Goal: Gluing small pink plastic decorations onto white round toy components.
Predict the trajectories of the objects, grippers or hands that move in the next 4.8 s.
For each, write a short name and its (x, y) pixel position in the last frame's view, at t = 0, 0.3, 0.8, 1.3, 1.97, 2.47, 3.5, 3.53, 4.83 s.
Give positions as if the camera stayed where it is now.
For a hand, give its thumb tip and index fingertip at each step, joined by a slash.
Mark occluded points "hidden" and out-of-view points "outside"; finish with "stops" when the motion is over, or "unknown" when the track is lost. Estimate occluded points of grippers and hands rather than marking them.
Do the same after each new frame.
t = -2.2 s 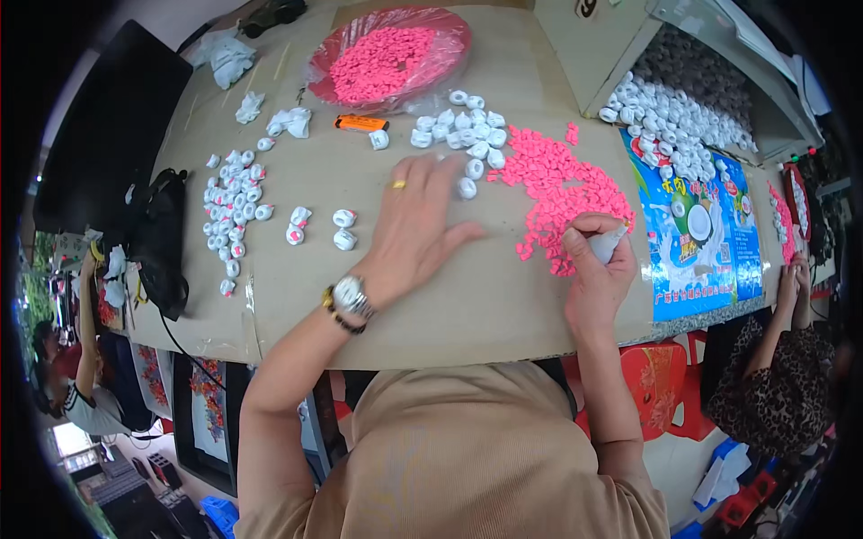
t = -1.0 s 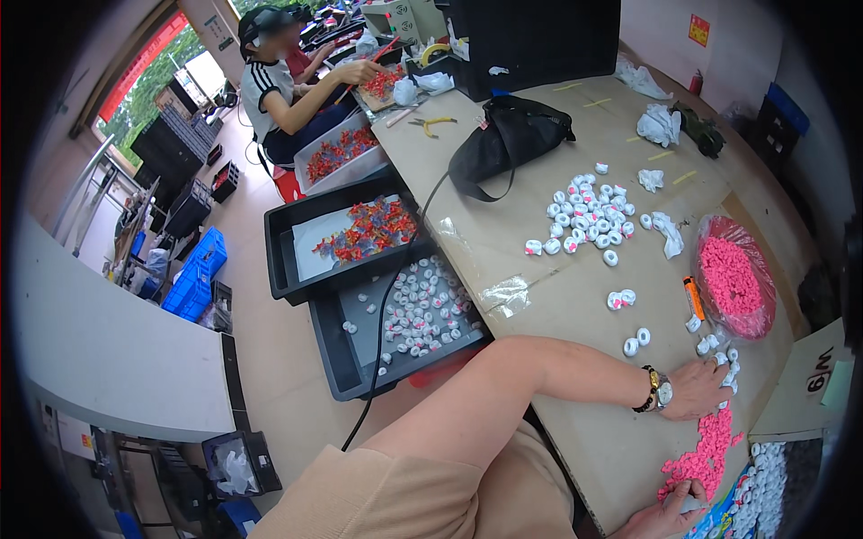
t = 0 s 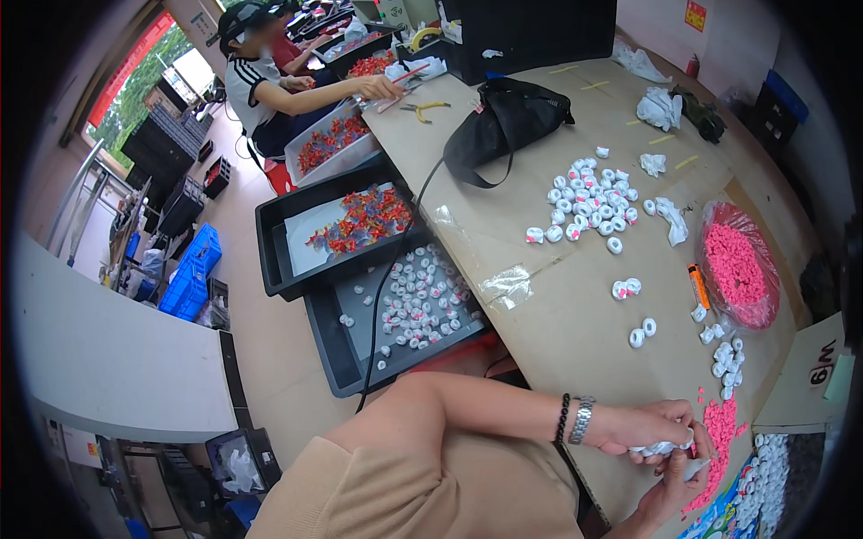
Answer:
small translucent glue bottle: (694, 468) (681, 459) (672, 454) (662, 456) (679, 452) (677, 473) (661, 461) stops
bunch of white round toy components: (657, 449) (631, 442) (612, 442) (613, 439) (614, 450) (615, 427) stops
white round toy component: hidden hidden hidden (650, 428) (649, 447) (649, 412) stops
left hand: (690, 439)/(682, 433) (673, 424)/(661, 430) (655, 424)/(650, 441) (648, 421)/(653, 434) (654, 437)/(647, 449) (647, 400)/(654, 412) (648, 406)/(656, 409) stops
right hand: (682, 448)/(698, 431) (661, 438)/(677, 427) (647, 440)/(655, 433) (646, 439)/(660, 429) (654, 449)/(679, 432) (659, 469)/(684, 465) (649, 461)/(670, 461) stops

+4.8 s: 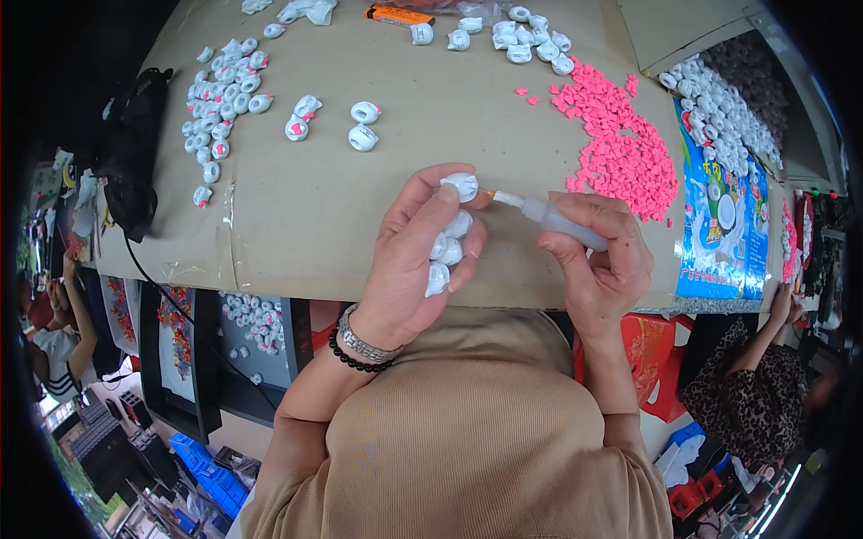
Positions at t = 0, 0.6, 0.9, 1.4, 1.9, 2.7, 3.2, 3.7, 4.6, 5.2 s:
small translucent glue bottle: (560, 220) (613, 134) (551, 88) (575, 145) (543, 223) (458, 152) hidden hidden (590, 175) (604, 202)
bunch of white round toy components: (446, 248) (443, 247) (443, 247) (440, 250) (436, 230) hidden hidden hidden (451, 227) (466, 252)
white round toy component: (460, 186) (456, 191) (458, 191) (449, 188) (471, 208) hidden hidden hidden (346, 113) (346, 113)
white round toy component: hidden hidden hidden hidden hidden hidden hidden hidden (466, 175) (482, 199)
small pink plastic decoration: (533, 100) (533, 100) (533, 99) (515, 151) (480, 221) hidden hidden hidden hidden (351, 109)
left hand: (448, 188)/(470, 169) (437, 183)/(470, 182) (438, 184)/(470, 185) (435, 189)/(460, 171) (468, 222)/(476, 195) (415, 186)/(417, 184) (374, 148)/(363, 102) (359, 142)/(370, 97) (430, 155)/(483, 167) (474, 190)/(507, 179)
right hand: (544, 229)/(569, 208) (576, 144)/(588, 118) (545, 105)/(549, 93) (524, 153)/(522, 144) (488, 219)/(512, 207) (428, 173)/(446, 163) (449, 180)/(460, 169) (437, 171)/(455, 146) (576, 188)/(600, 158) (624, 207)/(624, 183)

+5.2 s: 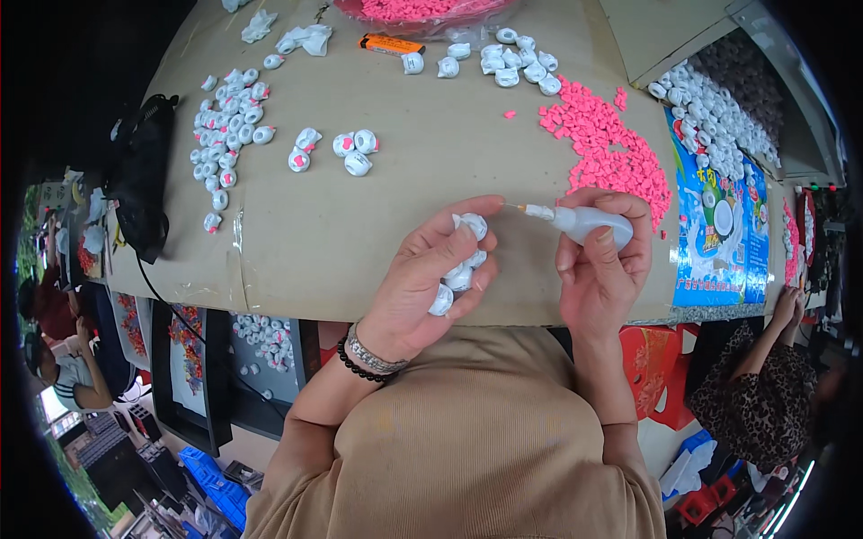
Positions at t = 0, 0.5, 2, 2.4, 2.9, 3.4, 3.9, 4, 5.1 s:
small translucent glue bottle: (587, 224) (537, 228) (567, 251) (567, 249) (571, 250) (564, 252) (629, 194) (614, 157) (570, 177)
bunch of white round toy components: (457, 276) (452, 277) (452, 285) (454, 284) (451, 284) (453, 283) (443, 286) stops
left hand: (461, 219)/(495, 204) (457, 223)/(484, 203) (458, 234)/(478, 228) (459, 234)/(479, 228) (455, 236)/(471, 226) (459, 235)/(473, 223) (451, 237)/(466, 224) stops
right hand: (605, 228)/(606, 204) (558, 229)/(555, 204) (569, 259)/(593, 245) (569, 257)/(593, 243) (574, 255)/(597, 244) (567, 258)/(592, 247) (605, 191)/(628, 171) (587, 164)/(603, 143) (519, 185)/(523, 173)

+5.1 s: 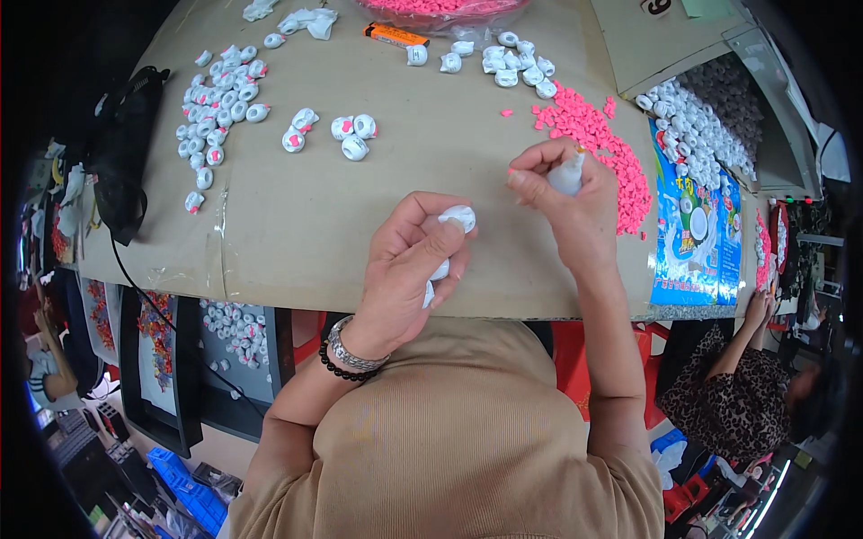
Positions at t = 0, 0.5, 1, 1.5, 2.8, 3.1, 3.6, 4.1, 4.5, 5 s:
small translucent glue bottle: (566, 174) (541, 240) (528, 272) (545, 237) (544, 217) (551, 223) (579, 236) (571, 246) stops
bunch of white round toy components: (437, 271) (434, 247) (430, 247) (434, 249) (381, 237) (419, 257) (439, 261) (440, 266) stops
white round toy component: (457, 218) (467, 223) (464, 220) (472, 232) (316, 133) stops
white round toy component: hidden hidden hidden hidden (404, 191) (447, 206) (462, 209) stops
small pink plastic decoration: (511, 171) (480, 220) (475, 218) (481, 237) hidden hidden hidden hidden hidden hidden
left hand: (453, 220)/(466, 211) (474, 233)/(471, 223) (468, 230)/(468, 220) (478, 247)/(469, 222) (386, 180)/(418, 157) (421, 198)/(467, 186) (453, 208)/(477, 179) (459, 220)/(473, 203) stops
right hand: (517, 178)/(521, 167) (487, 223)/(496, 211) (483, 229)/(491, 217) (487, 236)/(501, 214) (520, 239)/(538, 171) (528, 241)/(543, 188) (561, 246)/(586, 220) (560, 257)/(582, 235) (552, 254)/(575, 235) (555, 257)/(582, 238)

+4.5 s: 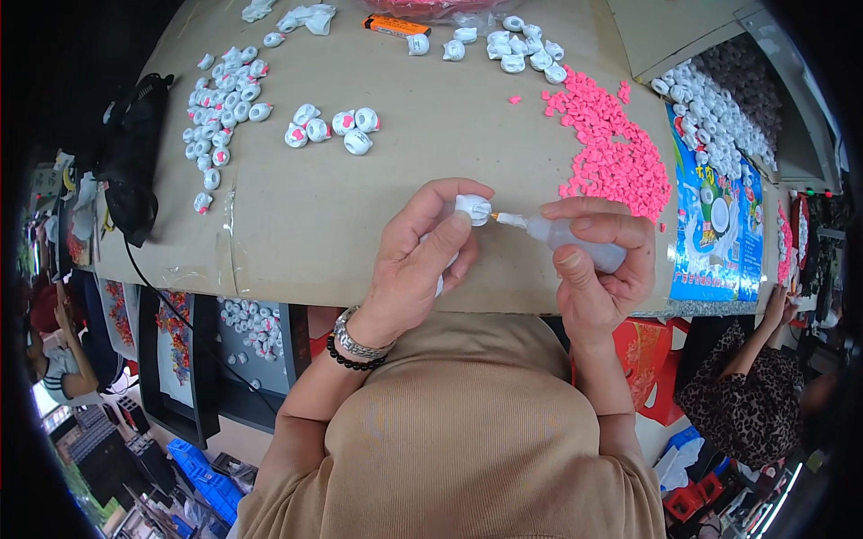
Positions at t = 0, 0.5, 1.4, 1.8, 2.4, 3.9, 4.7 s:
small translucent glue bottle: (574, 239) (581, 240) (594, 102) (529, 92) (531, 117) (542, 217) (547, 193)
bunch of white round toy components: (445, 264) (443, 265) (446, 259) (444, 255) (441, 256) (428, 241) (369, 223)
white round toy component: (472, 209) (470, 207) (469, 208) (466, 206) (463, 203) (460, 216) (307, 149)
small pink plastic decoration: (514, 100) (514, 100) (514, 100) (512, 100) (507, 127) (469, 220) hidden
left hand: (464, 213)/(485, 197) (464, 213)/(478, 196) (463, 214)/(477, 199) (457, 208)/(476, 196) (455, 207)/(475, 194) (469, 227)/(474, 207) (337, 143)/(391, 163)
right hand: (560, 249)/(585, 229) (564, 253)/(593, 233) (561, 110)/(570, 93) (525, 104)/(531, 92) (522, 128)/(519, 116) (483, 231)/(508, 212) (520, 218)/(538, 147)

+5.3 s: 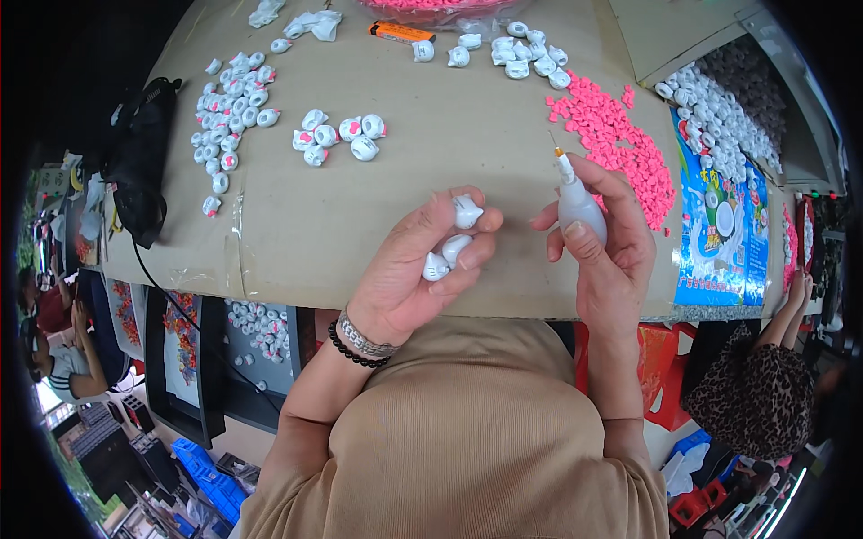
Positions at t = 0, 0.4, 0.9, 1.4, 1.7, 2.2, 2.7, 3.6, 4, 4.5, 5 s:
small translucent glue bottle: (578, 209) (540, 217) (543, 212) (576, 237) (569, 239) (569, 235) (572, 234) (603, 213) (619, 110) (563, 110) (553, 238)
bunch of white round toy components: (452, 247) (466, 253) (474, 254) (460, 245) (461, 247) (464, 248) (462, 248) (460, 247) (459, 243) (462, 243) (466, 239)
left hand: (432, 191)/(480, 198) (459, 201)/(497, 203) (473, 207)/(500, 186) (445, 200)/(480, 193) (451, 204)/(485, 195) (453, 205)/(485, 197) unknown
right hand: (569, 220)/(578, 161) (543, 235)/(539, 177) (540, 229)/(557, 183) (564, 249)/(586, 224) (554, 248)/(573, 228) (554, 244)/(576, 225) (555, 243)/(576, 225) (582, 224)/(607, 194) (579, 124)/(590, 104) (558, 117)/(563, 108) (502, 225)/(505, 217)

